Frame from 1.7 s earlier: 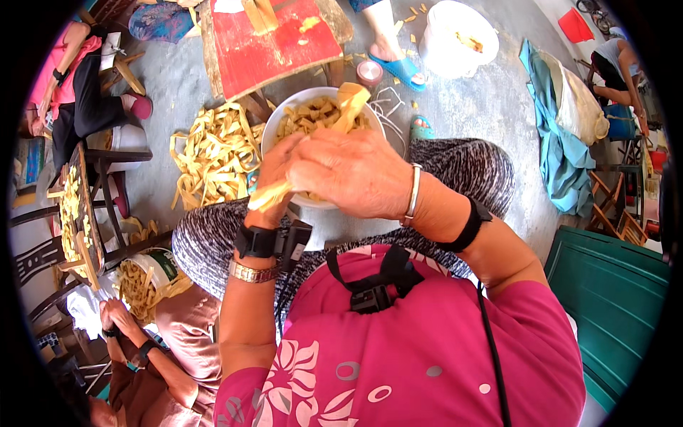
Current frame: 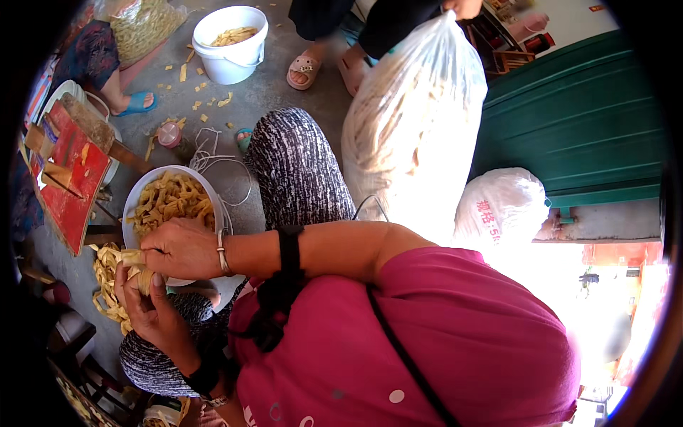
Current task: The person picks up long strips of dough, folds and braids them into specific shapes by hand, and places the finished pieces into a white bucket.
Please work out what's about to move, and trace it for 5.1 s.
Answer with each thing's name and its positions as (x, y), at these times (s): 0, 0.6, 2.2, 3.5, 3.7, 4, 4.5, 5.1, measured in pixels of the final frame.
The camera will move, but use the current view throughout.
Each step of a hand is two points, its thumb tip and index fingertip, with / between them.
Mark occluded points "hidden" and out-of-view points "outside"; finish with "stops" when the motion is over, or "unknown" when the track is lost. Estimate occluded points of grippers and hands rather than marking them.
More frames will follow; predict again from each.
short yellow dough strip: (137, 271) hidden (189, 257) (181, 256) (192, 259) (173, 268) (145, 234) (146, 258)
left hand: (151, 275)/(148, 272) (150, 261)/(152, 258) (190, 271)/(173, 235) (148, 253)/(177, 218) (149, 257)/(193, 233) (127, 266)/(157, 243) (121, 236)/(139, 229) (127, 260)/(127, 252)
right hand: (152, 256)/(165, 259) (156, 263)/(162, 247) (190, 244)/(191, 247) (185, 234)/(176, 200) (201, 230)/(191, 213) (214, 247)/(229, 241) (172, 224)/(166, 206) (164, 257)/(179, 251)

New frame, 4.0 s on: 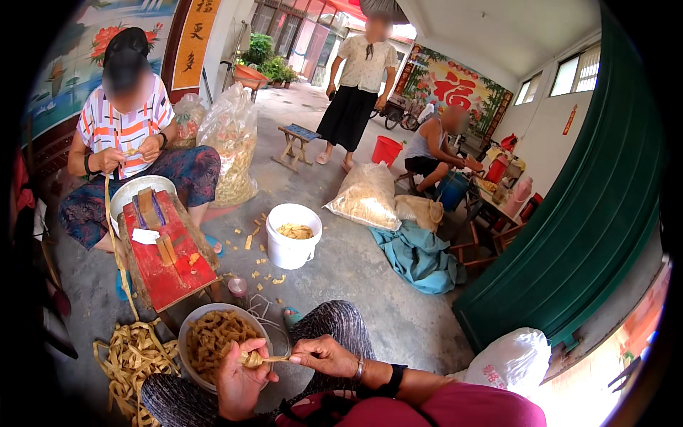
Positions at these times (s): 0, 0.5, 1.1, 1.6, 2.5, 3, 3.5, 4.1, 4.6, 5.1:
short yellow dough strip: (258, 360) (248, 332) (246, 345) (250, 342) (260, 368) (276, 355) (260, 376) (252, 355) (256, 358) (257, 365)
left hand: (227, 342)/(259, 340) (238, 323)/(247, 327) (235, 338)/(234, 334) (245, 341)/(241, 335) (238, 360)/(230, 335) (256, 350)/(277, 359) (253, 362)/(277, 373) (248, 360)/(261, 354) (252, 360)/(258, 350) (253, 365)/(267, 362)
right hand: (293, 358)/(299, 360) (268, 336)/(266, 325) (262, 348)/(267, 352) (266, 348)/(259, 345) (279, 373)/(283, 369) (278, 396)/(274, 389) (278, 357)/(270, 354) (259, 354)/(251, 356) (260, 360)/(246, 346) (265, 371)/(252, 358)

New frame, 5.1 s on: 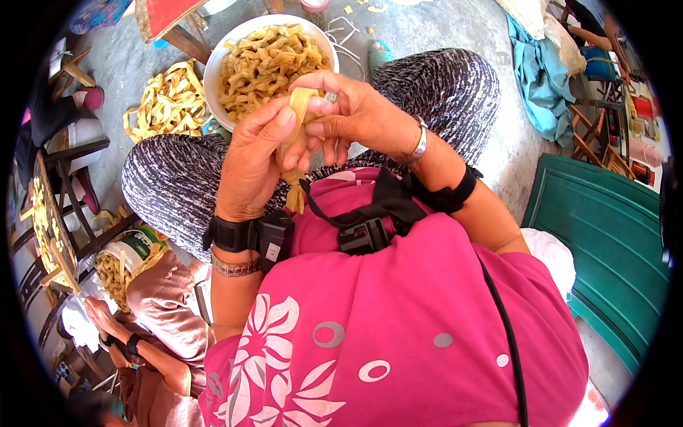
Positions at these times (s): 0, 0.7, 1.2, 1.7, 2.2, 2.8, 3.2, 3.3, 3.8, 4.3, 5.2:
short yellow dough strip: (298, 109) (280, 111) (301, 118) (315, 142) (302, 139) (303, 133) (303, 130) (305, 124) (298, 137) (306, 103) (312, 109)
left hand: (288, 109)/(319, 106) (261, 87)/(288, 67) (267, 103)/(307, 77) (274, 105)/(301, 90) (286, 112)/(278, 95) (293, 114)/(290, 112) (296, 112)/(292, 105) (298, 116)/(294, 104) (297, 110)/(292, 97) (307, 103)/(300, 80) (315, 112)/(312, 88)
right hand: (309, 122)/(296, 96) (301, 123)/(307, 117) (301, 128)/(303, 102) (315, 119)/(305, 107) (310, 121)/(310, 109) (305, 131)/(311, 124) (305, 129)/(310, 113) (307, 125)/(323, 114) (310, 131)/(314, 126) (319, 110)/(328, 103) (318, 120)/(318, 100)

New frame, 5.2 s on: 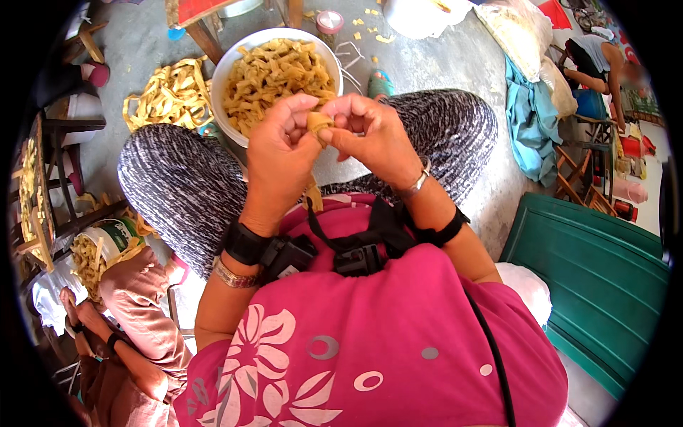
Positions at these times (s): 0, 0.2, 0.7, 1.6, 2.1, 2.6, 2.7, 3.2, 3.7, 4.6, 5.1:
short yellow dough strip: (318, 125) (320, 126) (323, 134) (326, 124) (327, 134) (337, 151) (336, 152) (338, 146) (337, 147) (347, 136) (353, 126)
left hand: (321, 128)/(321, 105) (320, 133)/(321, 111) (316, 141)/(318, 132) (330, 132)/(319, 116) (328, 136)/(317, 117) (340, 145)/(333, 136) (342, 147)/(334, 138) (354, 160)/(346, 132) (330, 145)/(329, 144) (341, 141)/(350, 123) (349, 137)/(346, 99)
right hand: (323, 136)/(325, 117) (322, 134)/(330, 121) (323, 140)/(334, 134) (339, 140)/(341, 125) (343, 144)/(343, 130) (353, 131)/(337, 124) (353, 140)/(337, 133) (353, 132)/(343, 130) (350, 123)/(347, 133) (361, 98)/(360, 126) (388, 87)/(351, 119)

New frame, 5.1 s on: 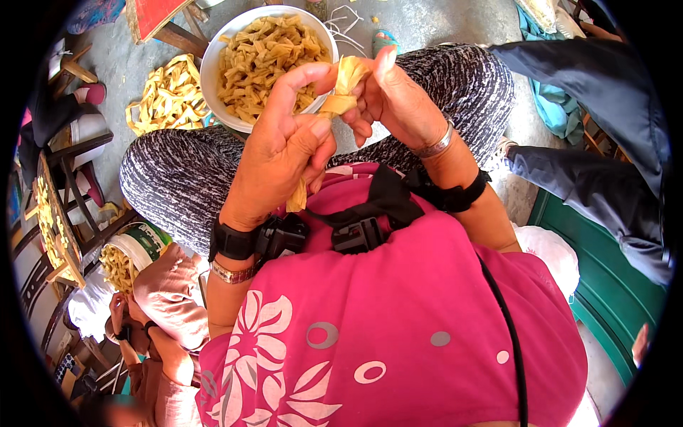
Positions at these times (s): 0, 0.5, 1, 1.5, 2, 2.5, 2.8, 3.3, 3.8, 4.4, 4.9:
short yellow dough strip: (337, 104) (331, 107) (338, 94) (324, 97) (256, 55) outside outside (165, 1) hidden hidden hidden
left hand: (331, 119)/(326, 74) (335, 112)/(328, 68) (336, 104)/(328, 59) (323, 98)/(322, 62) (227, 57)/(233, 58) outside outside (167, 3)/outside (131, 81)/(141, 77) (221, 164)/(216, 161) (223, 156)/(218, 152)
right hand: (369, 53)/(337, 95) (334, 93)/(327, 99) (373, 38)/(328, 91) (331, 75)/(326, 85) (279, 36)/(277, 30) outside outside outside (272, 46)/(260, 27) (278, 59)/(268, 46) (275, 56)/(269, 45)

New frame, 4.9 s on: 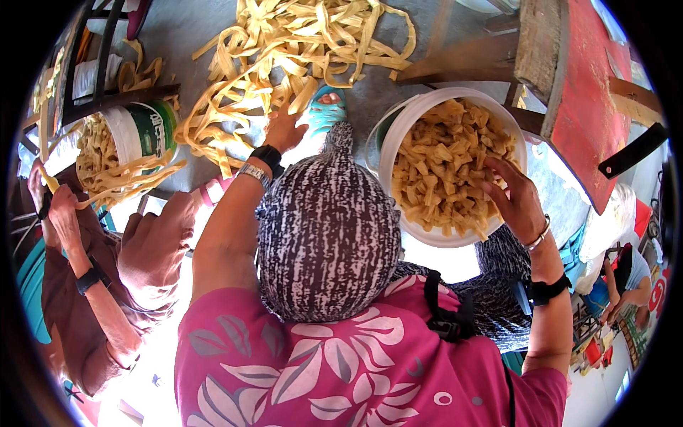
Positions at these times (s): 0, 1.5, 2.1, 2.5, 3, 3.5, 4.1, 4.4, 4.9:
long yellow dough strip: hidden hidden (522, 237) (488, 212) (425, 270) (455, 333) (562, 288) (542, 279) (510, 294)
right hand: (487, 185)/(490, 163) (450, 205)/(488, 122) (509, 319)/(509, 295) (508, 309)/(521, 293) (453, 289)/(458, 277) (468, 319)/(478, 304) (534, 331)/(530, 319) (535, 333)/(553, 301) (493, 342)/(494, 309)

